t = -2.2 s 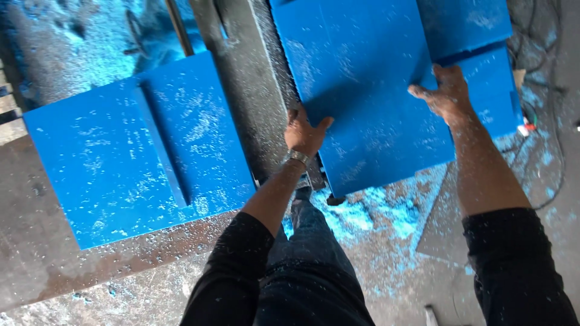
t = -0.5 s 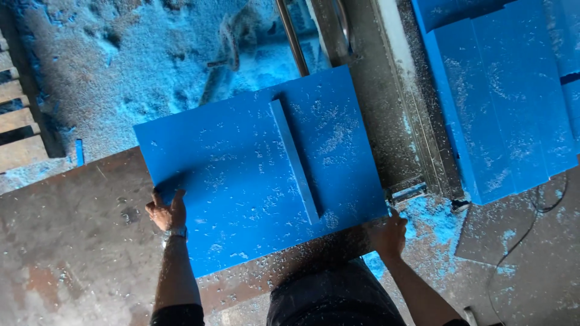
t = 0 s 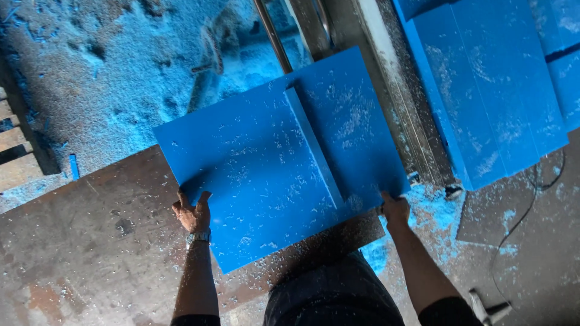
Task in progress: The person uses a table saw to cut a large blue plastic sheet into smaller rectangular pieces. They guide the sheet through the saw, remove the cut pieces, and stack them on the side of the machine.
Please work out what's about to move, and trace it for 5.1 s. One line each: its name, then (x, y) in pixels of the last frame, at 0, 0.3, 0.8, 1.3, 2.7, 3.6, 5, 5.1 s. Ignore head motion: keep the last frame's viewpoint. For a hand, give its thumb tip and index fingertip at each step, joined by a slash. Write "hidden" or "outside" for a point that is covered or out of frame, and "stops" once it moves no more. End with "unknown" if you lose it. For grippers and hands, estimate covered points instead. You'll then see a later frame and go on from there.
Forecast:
large blue plastic sheet: (281, 158) (276, 143) (260, 133) (280, 147) (297, 154) (307, 150) (291, 136) (293, 136)
narrow blue push stick: (314, 148) (314, 148) (314, 148) (314, 148) (314, 148) (336, 140) (488, 250) (484, 249)
left hand: (211, 188)/(180, 189) (214, 184)/(184, 178) (278, 191)/(262, 180) (233, 204)/(224, 198) (228, 198)/(210, 201) (315, 221)/(294, 192) (318, 210)/(297, 182) (319, 211)/(297, 183)
right hand: (380, 197)/(387, 201) (385, 153)/(398, 150) (375, 141)/(386, 129) (406, 190)/(398, 206) (406, 182)/(407, 197) (343, 184)/(354, 177) (466, 269)/(477, 276) (465, 269)/(477, 276)

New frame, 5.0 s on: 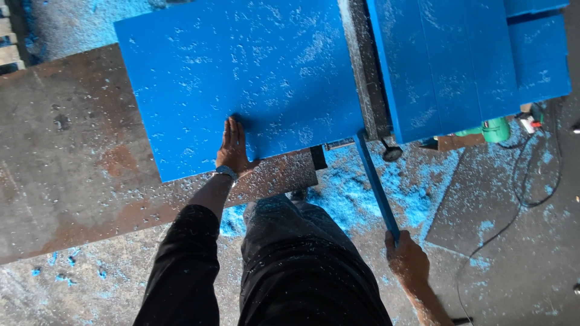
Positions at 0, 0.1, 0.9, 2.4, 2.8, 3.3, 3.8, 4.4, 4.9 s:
large blue plastic sheet: (243, 77) (245, 78) (244, 80) (235, 60) (233, 58) (224, 40) (220, 30) (217, 27) (194, 15)
narrow blue push stick: (378, 188) (376, 189) (376, 188) (379, 174) (374, 168) (365, 146) (363, 129) (360, 119) (358, 107)
left hand: (261, 159)/(240, 123) (261, 160)/(239, 124) (257, 158)/(238, 124) (253, 147)/(231, 111) (250, 144)/(229, 106) (242, 127)/(220, 86) (240, 119)/(216, 75) (239, 110)/(213, 68) (237, 100)/(209, 58)
right hand: (389, 237)/(399, 247) (388, 237)/(400, 248) (384, 237)/(394, 248) (385, 224)/(395, 232) (382, 219)/(393, 227) (373, 199)/(385, 206) (374, 181)/(385, 194) (374, 170)/(387, 182) (372, 161)/(383, 168)

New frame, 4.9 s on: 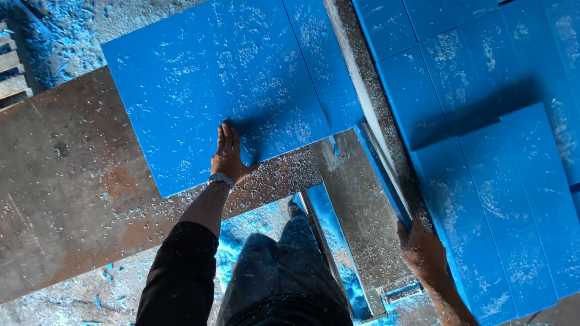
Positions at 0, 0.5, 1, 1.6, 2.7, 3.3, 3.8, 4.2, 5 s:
large blue plastic sheet: (217, 91) (214, 72) (217, 60) (209, 47) (195, 55) (190, 66) (201, 68) (214, 78) (219, 133)
narrow blue push stick: (383, 177) (377, 133) (322, 121) (270, 106) (251, 141) stops
rectangular blue plastic strip: (322, 54) (318, 32) (323, 14) (323, 14) (315, 11) outside (345, 51) (396, 181) (405, 257)
left hand: (259, 163)/(232, 127) (253, 148)/(226, 112) (252, 138)/(230, 99) (221, 58)/(210, 39) outside (179, 1)/outside (193, 13)/outside (214, 52)/(205, 31) (231, 193)/(221, 176)
right hand: (401, 227)/(412, 233) (394, 177)/(406, 187) (327, 159)/(338, 168) (290, 154)/(283, 140) (274, 19)/outside outside (295, 66)/(333, 1) (346, 212)/(398, 154) (385, 274)/(419, 233)

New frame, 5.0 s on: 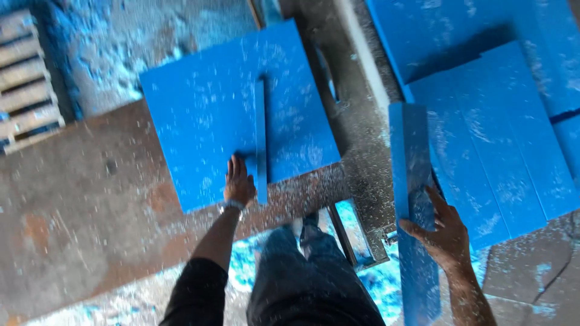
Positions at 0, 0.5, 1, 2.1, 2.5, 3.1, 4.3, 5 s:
large blue plastic sheet: (240, 116) (251, 108) (266, 145) (270, 156) (270, 156) (270, 156) (262, 118) (276, 130)
rectangular blue plastic strip: (417, 217) (427, 238) (497, 233) (527, 91) (564, 60) stops
left hand: (249, 174)/(240, 157) (262, 169)/(248, 156) (303, 195)/(287, 181) (425, 153)/(396, 140) (427, 152)/(401, 137) (227, 192)/(210, 187) (208, 165)/(180, 165) (199, 152)/(194, 150)
right hand: (400, 225)/(429, 189) (413, 245)/(441, 214) (487, 229)/(511, 200) (523, 89)/(532, 70) (518, 102)/(530, 91) (351, 193)/(362, 178) (340, 58)/(355, 41) (376, 206)/(372, 227)

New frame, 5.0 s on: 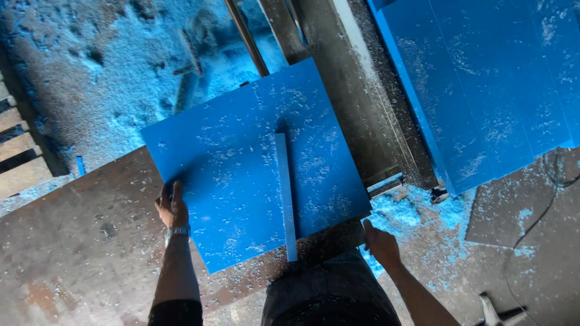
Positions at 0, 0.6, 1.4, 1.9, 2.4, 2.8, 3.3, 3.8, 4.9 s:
large blue plastic sheet: (256, 165) (271, 166) (274, 162) (279, 157) (291, 144) (293, 146) (291, 147) (293, 142) (288, 142)
narrow blue push stick: (285, 197) (285, 197) (285, 197) (285, 197) (335, 170) (424, 227) (430, 243) (433, 240) (424, 235)
left hand: (178, 189)/(173, 186) (203, 183)/(185, 184) (204, 176)/(186, 178) (223, 172)/(194, 168) (288, 229)/(269, 193) (286, 218)/(263, 192) (290, 212)/(271, 185) (288, 214)/(267, 187) (284, 214)/(264, 187)
right hand: (367, 225)/(365, 244) (358, 201)/(367, 216) (361, 199)/(366, 210) (341, 202)/(349, 207) (344, 206)/(341, 211) (424, 268)/(427, 269) (438, 279)/(447, 282) (441, 277)/(450, 281) (433, 273)/(444, 275)

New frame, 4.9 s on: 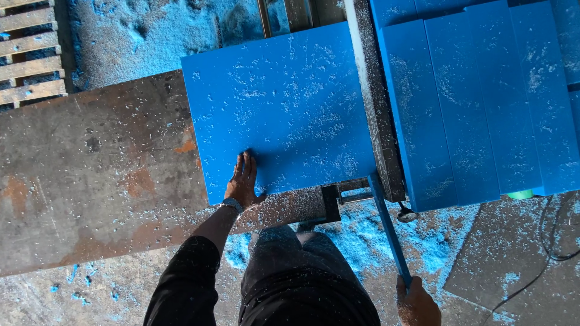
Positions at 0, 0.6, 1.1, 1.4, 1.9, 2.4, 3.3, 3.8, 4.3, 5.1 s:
large blue plastic sheet: (279, 113) (278, 105) (274, 97) (272, 94) (272, 91) (263, 78) (243, 62) (239, 52) (242, 40) (238, 33)
narrow blue push stick: (391, 233) (390, 223) (390, 215) (391, 212) (387, 204) (383, 182) (377, 163) (369, 114) (330, 93) (255, 76)
rectangular blue plastic strip: hidden hidden hidden hidden hidden hidden (333, 50) (314, 12) (329, 4) (329, 4)
left hand: (266, 191)/(252, 159) (263, 186)/(250, 153) (260, 183)/(246, 147) (260, 181)/(245, 143) (259, 174)/(244, 134) (256, 163)/(239, 125) (250, 147)/(234, 105) (251, 134)/(231, 92) (240, 122)/(218, 81) outside
right hand: (398, 282)/(409, 288) (397, 274)/(406, 284) (398, 268)/(408, 278) (398, 264)/(408, 271) (396, 253)/(409, 255) (395, 235)/(407, 245) (389, 214)/(403, 221) (381, 161)/(396, 171) (343, 144)/(349, 153) (268, 114)/(264, 129)

